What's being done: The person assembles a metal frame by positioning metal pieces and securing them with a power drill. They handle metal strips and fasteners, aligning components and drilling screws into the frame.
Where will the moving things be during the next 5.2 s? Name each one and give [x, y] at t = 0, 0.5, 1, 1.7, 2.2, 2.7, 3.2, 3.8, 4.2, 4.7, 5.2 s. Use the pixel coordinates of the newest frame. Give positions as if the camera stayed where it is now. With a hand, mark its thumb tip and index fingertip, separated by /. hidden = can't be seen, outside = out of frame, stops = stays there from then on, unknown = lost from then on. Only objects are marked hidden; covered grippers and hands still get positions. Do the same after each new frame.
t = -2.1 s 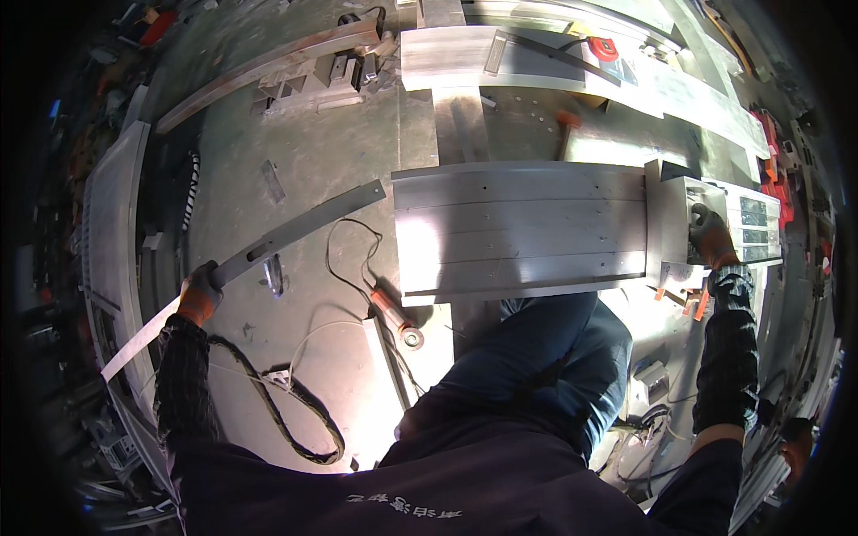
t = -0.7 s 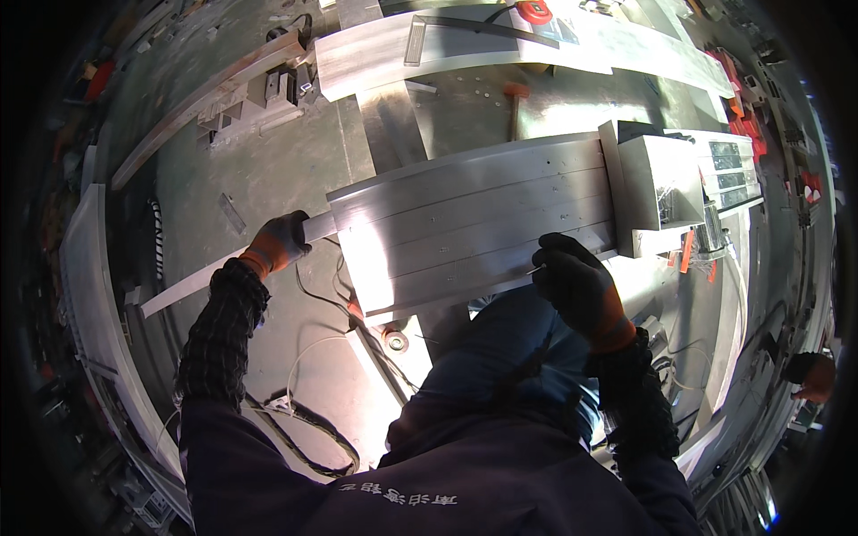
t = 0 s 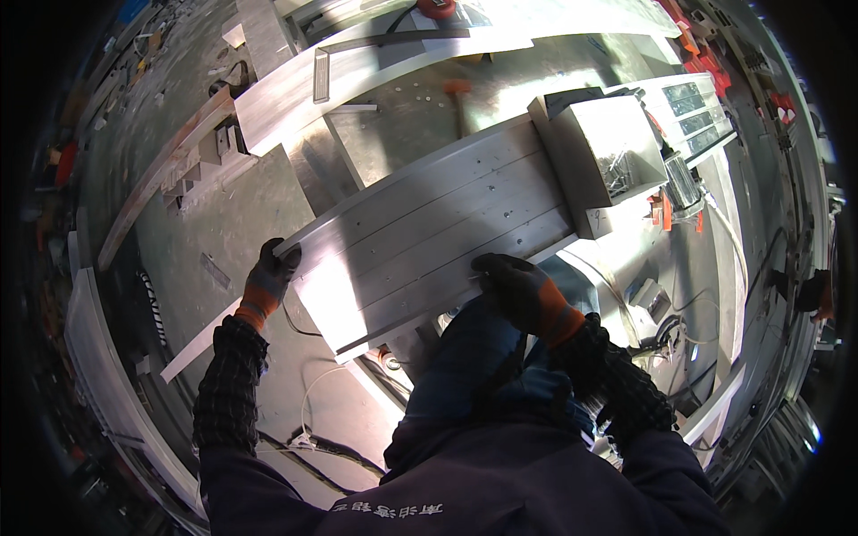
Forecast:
long flat metal strip: [225, 316] [227, 311] [228, 314] [228, 312] [226, 314] [228, 315] [235, 307] [237, 307] [238, 306] [239, 299] [219, 320]
drill-like rivet gun: [680, 181] [680, 181] [680, 181] [680, 181] [680, 181] [680, 181] [680, 181] [680, 181] [680, 181] [680, 181] [654, 140]
small metal rivet: [476, 277] [494, 229] [524, 175] hidden hidden [479, 161] stops
small metal rivet: hidden hidden hidden hidden hidden hidden hidden [490, 170] [427, 193] [369, 217] [369, 217]
right hand: [488, 287]/[477, 265] [500, 243]/[480, 237] [521, 189]/[514, 178] [490, 157]/[490, 152] [485, 164]/[483, 154] [512, 142]/[511, 126] [607, 153]/[614, 154] [508, 154]/[503, 149] [381, 215]/[377, 202] [381, 225]/[380, 193] [647, 138]/[662, 117]

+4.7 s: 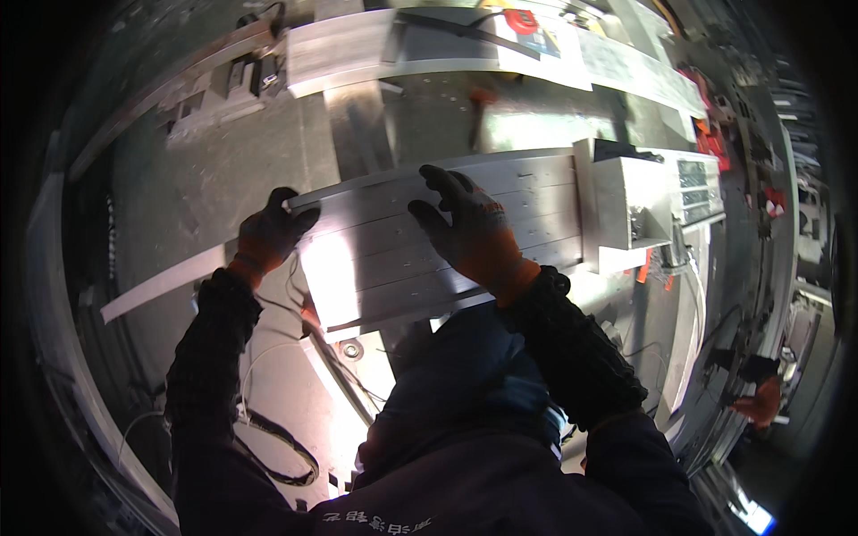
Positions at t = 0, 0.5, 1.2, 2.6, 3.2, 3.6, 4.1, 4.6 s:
long flat metal strip: [217, 257] [192, 277] [205, 272] [217, 261] stops
drill-like rivet gun: [676, 248] [652, 195] [710, 274] [586, 230] [585, 225] [585, 225] [591, 201] [507, 237]
left hand: [310, 214]/[290, 199] [286, 221]/[275, 209] [301, 219]/[283, 206] [309, 215]/[288, 196] [309, 218]/[289, 202] [308, 215]/[289, 201] [315, 213]/[293, 199] [319, 213]/[295, 194]
right hand: [416, 211]/[421, 178] [650, 191]/[666, 176] [695, 262]/[701, 237] [554, 207]/[551, 212] [546, 205]/[539, 195] [546, 210]/[542, 200] [552, 170]/[553, 172] [446, 234]/[451, 223]

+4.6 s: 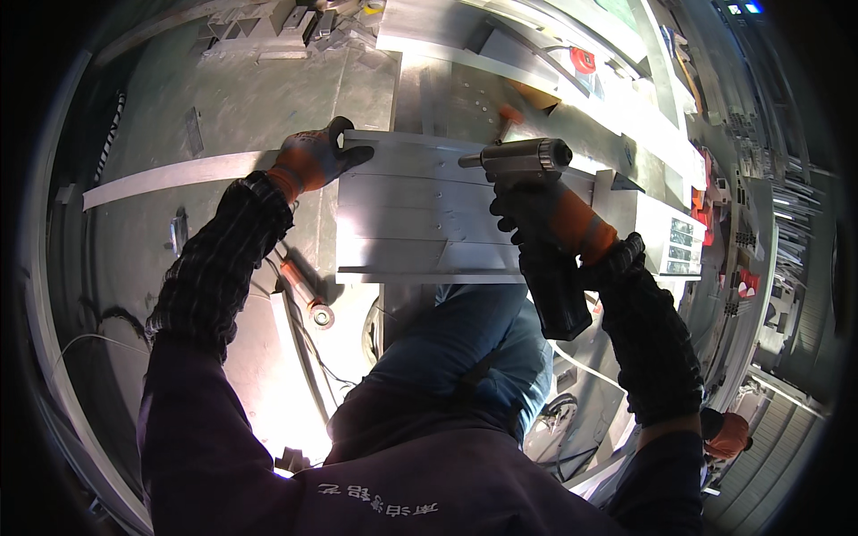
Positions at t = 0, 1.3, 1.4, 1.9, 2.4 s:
long flat metal strip: [248, 163] [245, 164] [249, 164] [241, 168] [223, 169]
drill-like rivet gun: [538, 228] [524, 220] [525, 219] [466, 173] [446, 155]
left hand: [368, 154]/[346, 132] [370, 154]/[347, 130] [369, 154]/[347, 132] [358, 156]/[338, 134] [345, 154]/[329, 135]
right hand: [499, 203]/[499, 199] [480, 200]/[482, 192] [480, 201]/[478, 190] [464, 195]/[456, 188] [442, 181]/[441, 183]

